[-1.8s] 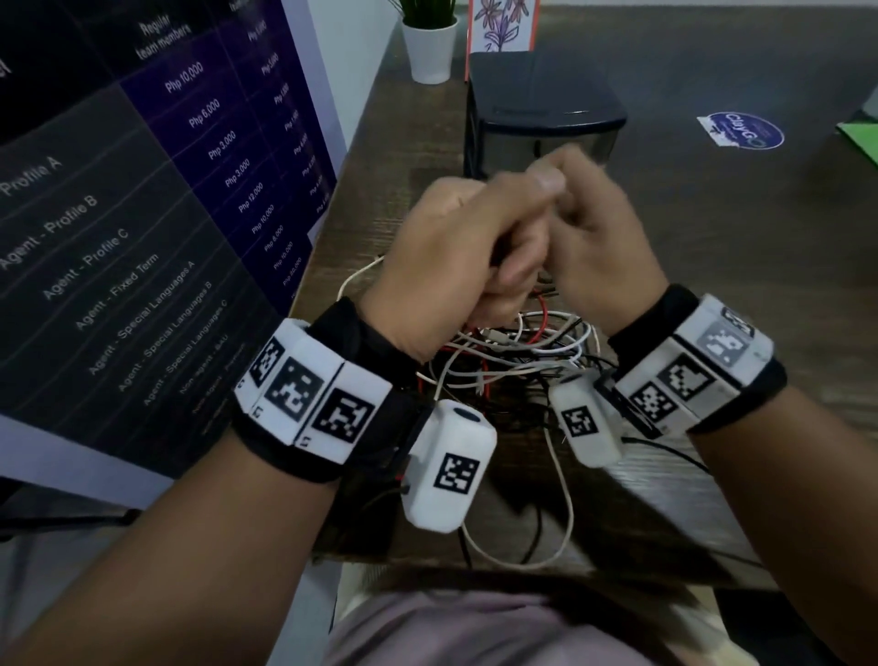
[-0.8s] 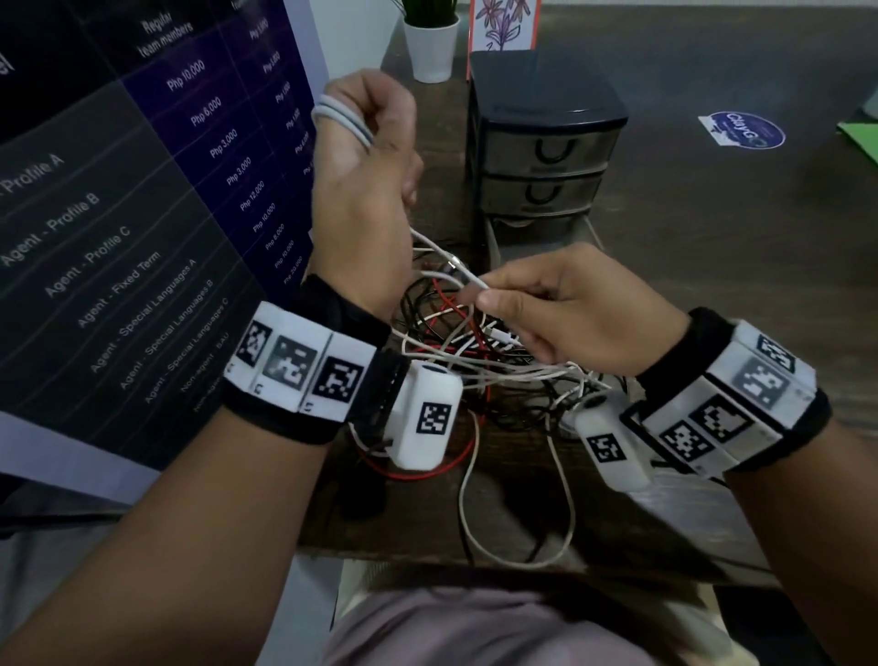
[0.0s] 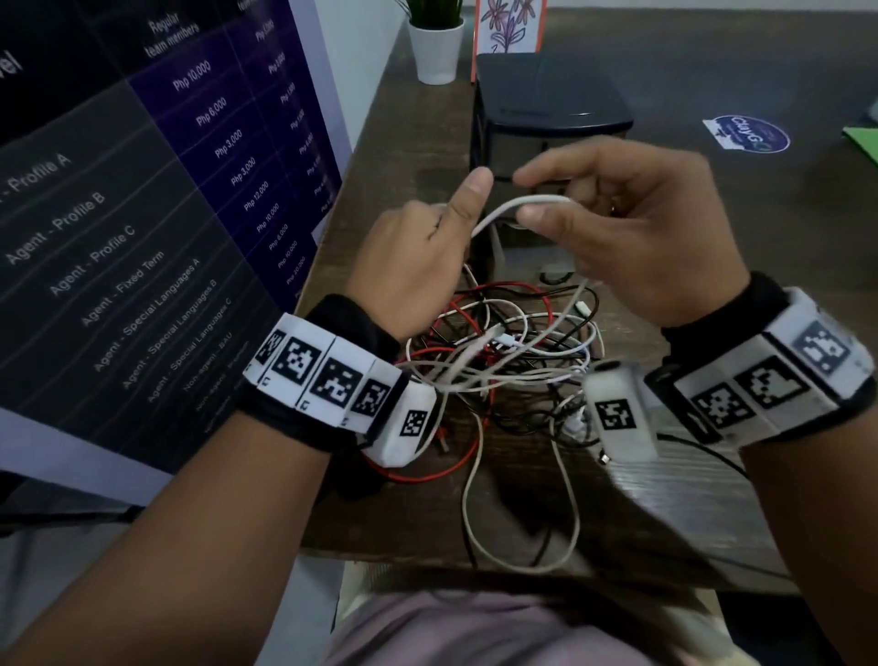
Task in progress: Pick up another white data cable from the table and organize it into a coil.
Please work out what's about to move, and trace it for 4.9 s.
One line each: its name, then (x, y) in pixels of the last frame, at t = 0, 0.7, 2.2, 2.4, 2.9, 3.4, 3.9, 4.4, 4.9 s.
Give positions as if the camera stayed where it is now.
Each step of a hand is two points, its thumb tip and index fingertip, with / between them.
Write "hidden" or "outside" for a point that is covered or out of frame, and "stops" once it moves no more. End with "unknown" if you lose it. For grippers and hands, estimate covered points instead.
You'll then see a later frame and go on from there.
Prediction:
white data cable: (510, 205) (435, 188) (452, 201) (543, 225) (501, 275) (482, 285) (497, 269) (497, 269) (503, 246)
left hand: (479, 170)/(446, 270) (438, 107)/(459, 174) (496, 183)/(475, 266) (521, 177)/(479, 294) (532, 199)/(475, 282) (477, 206)/(453, 254) (462, 167)/(465, 245) (481, 182)/(479, 265) (486, 172)/(483, 249)
right hand: (518, 203)/(521, 174) (487, 245)/(476, 266) (491, 255)/(479, 257) (494, 241)/(520, 204) (490, 231)/(489, 248) (505, 230)/(491, 226) (504, 209)/(492, 247) (485, 271)/(503, 215) (458, 305)/(480, 206)

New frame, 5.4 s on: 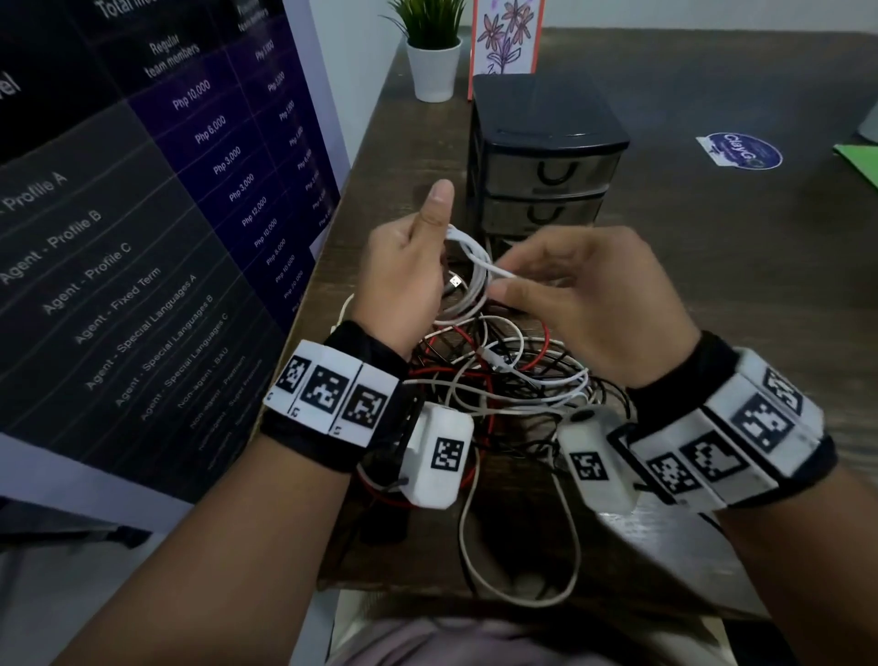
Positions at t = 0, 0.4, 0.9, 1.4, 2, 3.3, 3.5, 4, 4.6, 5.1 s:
white data cable: (471, 275) (480, 290) (504, 267) (497, 271) (496, 265) (534, 258) (533, 256) (534, 256) (522, 271) (554, 271)
left hand: (446, 177)/(443, 267) (474, 199)/(440, 277) (454, 179)/(469, 247) (451, 183)/(465, 250) (450, 171)/(489, 254) (524, 277)/(499, 221) (512, 265)/(506, 229) (504, 266)/(488, 238) (493, 284)/(492, 269) (519, 292)/(502, 298)
right hand: (486, 283)/(491, 274) (522, 270)/(520, 278) (522, 261)/(504, 250) (519, 274)/(505, 258) (514, 278)/(499, 244) (522, 267)/(531, 214) (521, 265)/(527, 211) (521, 258)/(527, 206) (526, 254)/(519, 225) (557, 233)/(534, 237)

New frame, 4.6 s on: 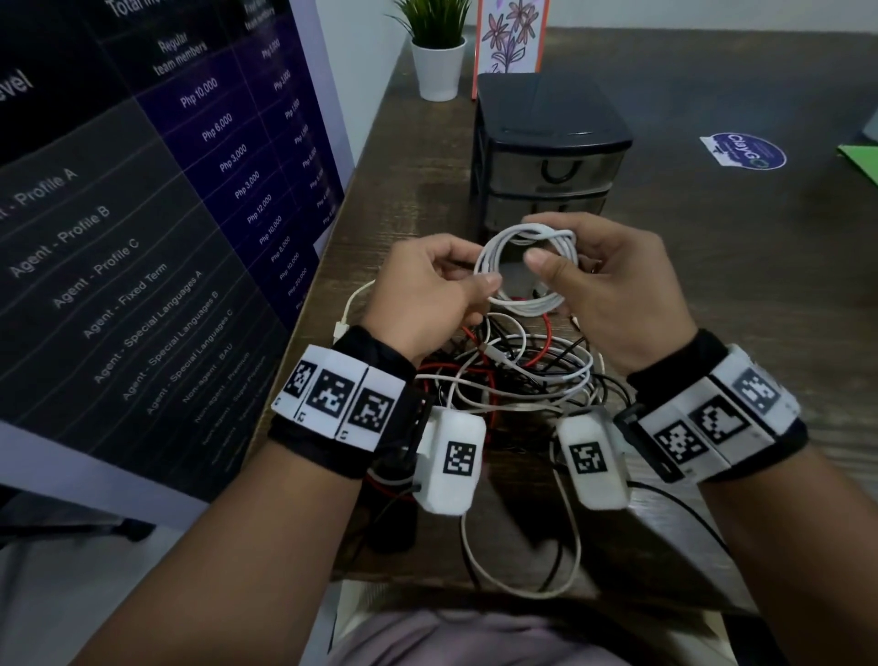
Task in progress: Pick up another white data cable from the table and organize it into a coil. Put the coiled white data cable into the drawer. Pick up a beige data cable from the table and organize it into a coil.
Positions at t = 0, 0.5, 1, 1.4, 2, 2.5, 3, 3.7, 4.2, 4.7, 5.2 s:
white data cable: (525, 266) (557, 266) (559, 288) (576, 239) (534, 258) (534, 258) (522, 256) (533, 265) stops
white data cable: (524, 378) (524, 378) (524, 378) (524, 378) (524, 378) (524, 378) (524, 378) (524, 378) (524, 378) (508, 405) (528, 376)
left hand: (497, 280)/(495, 265) (522, 286)/(505, 293) (497, 293)/(511, 267) (492, 265)/(502, 237) (507, 281)/(514, 277) (494, 290)/(517, 277) (485, 297)/(516, 278) (495, 229)/(520, 214) (476, 358)/(484, 358) (531, 444)/(517, 407) (491, 373)/(496, 371)
right hand: (529, 250)/(522, 222) (561, 230)/(537, 233) (571, 247)/(560, 253) (596, 210)/(616, 213) (563, 231)/(576, 241) (557, 241)/(550, 221) (537, 267)/(543, 259) (559, 206)/(549, 194) (509, 345)/(508, 345) (500, 423)/(512, 409) (556, 290)/(574, 320)

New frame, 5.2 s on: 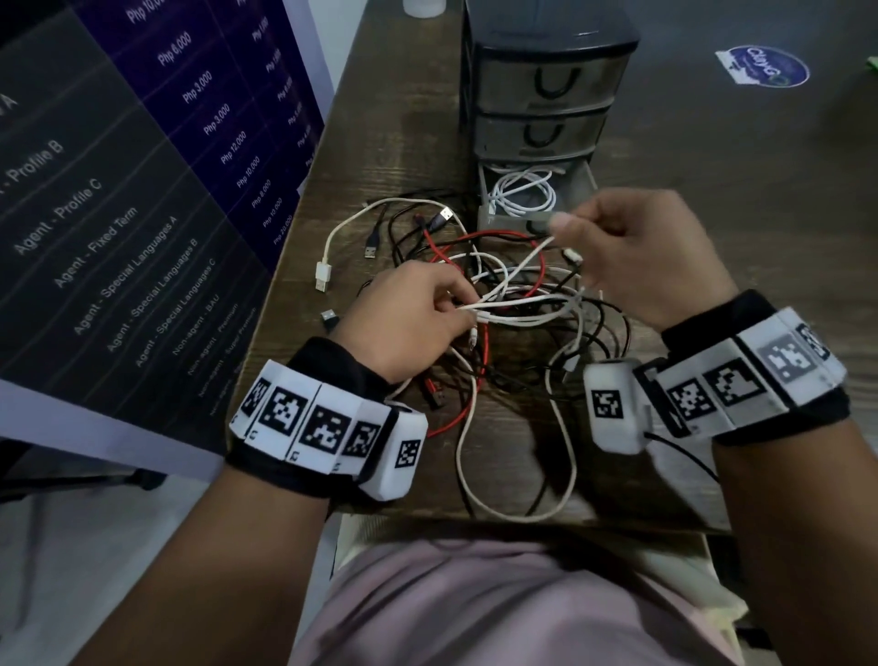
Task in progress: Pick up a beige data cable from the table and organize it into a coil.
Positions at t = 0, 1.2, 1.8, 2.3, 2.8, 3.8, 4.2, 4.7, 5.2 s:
beige data cable: (514, 515) (514, 515) (514, 515) (514, 515) (477, 165) (553, 137) (493, 154) (480, 200) (477, 210)
red cable: (483, 336) (483, 336) (483, 336) (483, 336) (483, 336) (483, 336) (515, 270) (518, 282) (520, 285)
white data cable: (514, 302) (493, 321) (480, 325) (486, 299) (488, 311) stops
left hand: (480, 308)/(485, 306) (455, 264)/(461, 246) (452, 218)/(468, 193) (400, 224)/(403, 184) (433, 61)/(455, 98) (479, 211)/(480, 236) (503, 181)/(484, 109) (480, 143)/(453, 143) (458, 104)/(468, 161)
right hand: (548, 214)/(566, 247) (491, 252)/(485, 240) (479, 333)/(488, 326) (514, 295)/(534, 286) (500, 210)/(517, 189) (560, 16)/outside (537, 176)/(507, 182) (503, 211)/(501, 158) (496, 205)/(497, 167)

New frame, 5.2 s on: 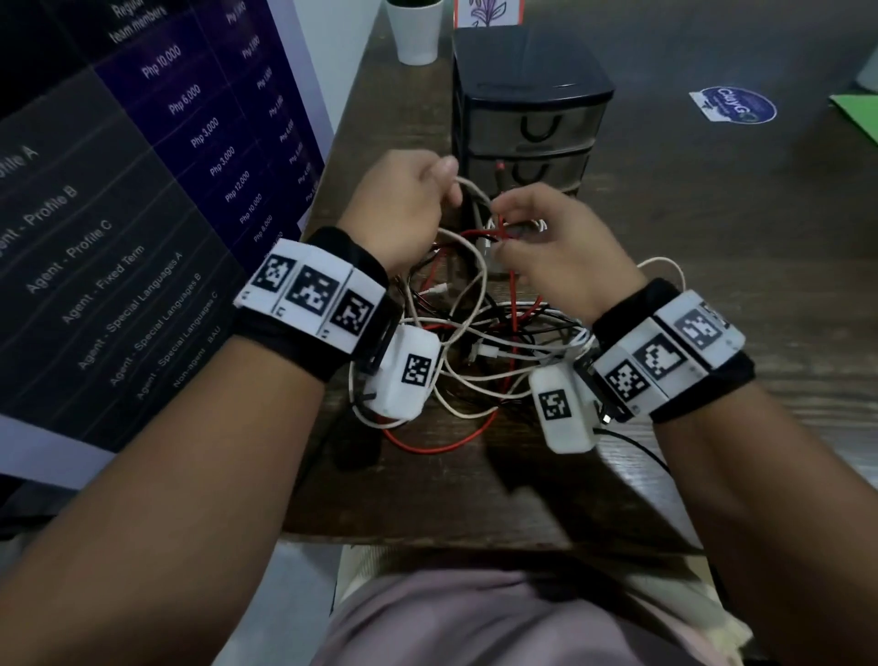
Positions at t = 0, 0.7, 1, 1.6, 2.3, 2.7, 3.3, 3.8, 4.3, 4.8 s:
beige data cable: (469, 247) (433, 207) (395, 165) (441, 202) (501, 226) (523, 160) (525, 174) (459, 178) (414, 206) (464, 212)
red cable: (512, 316) (527, 349) (524, 341) (442, 444) (511, 294) (510, 275) (511, 324) (477, 359) (513, 322) (513, 322)
right hand: (488, 241)/(487, 207) (523, 269)/(541, 276) (543, 259)/(538, 251) (426, 240)/(456, 252) (469, 173)/(468, 189) (608, 26)/(614, 31) (473, 127)/(493, 86) (488, 243)/(487, 270) (520, 230)/(517, 189) (509, 157)/(502, 170)

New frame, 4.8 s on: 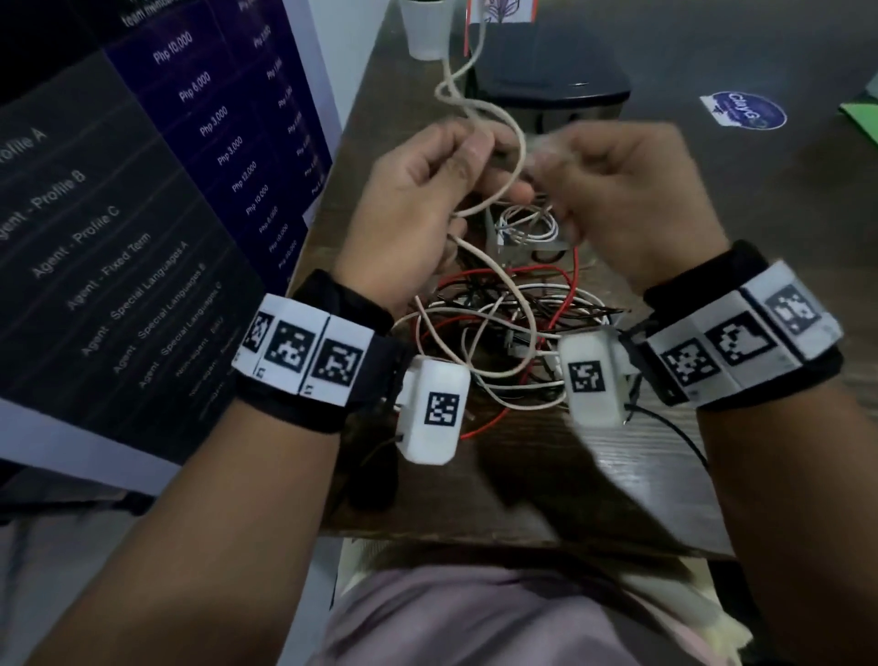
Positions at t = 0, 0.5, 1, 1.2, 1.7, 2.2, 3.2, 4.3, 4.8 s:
beige data cable: (487, 206) (474, 287) (485, 189) (502, 177) (501, 175) (678, 275) (542, 163) (509, 230) (506, 192)
left hand: (470, 141)/(506, 155) (449, 255)/(485, 250) (459, 192)/(476, 164) (479, 209)/(499, 233) (490, 217)/(529, 214) (464, 106)/(510, 145) (524, 171)/(476, 253) (478, 194)/(476, 265) (495, 148)/(471, 240)
right hand: (529, 153)/(522, 166) (642, 223)/(637, 159) (492, 231)/(478, 217) (538, 173)/(522, 191) (536, 175)/(515, 181) (483, 211)/(470, 231) (548, 115)/(557, 122) (498, 234)/(486, 251) (505, 202)/(492, 220)

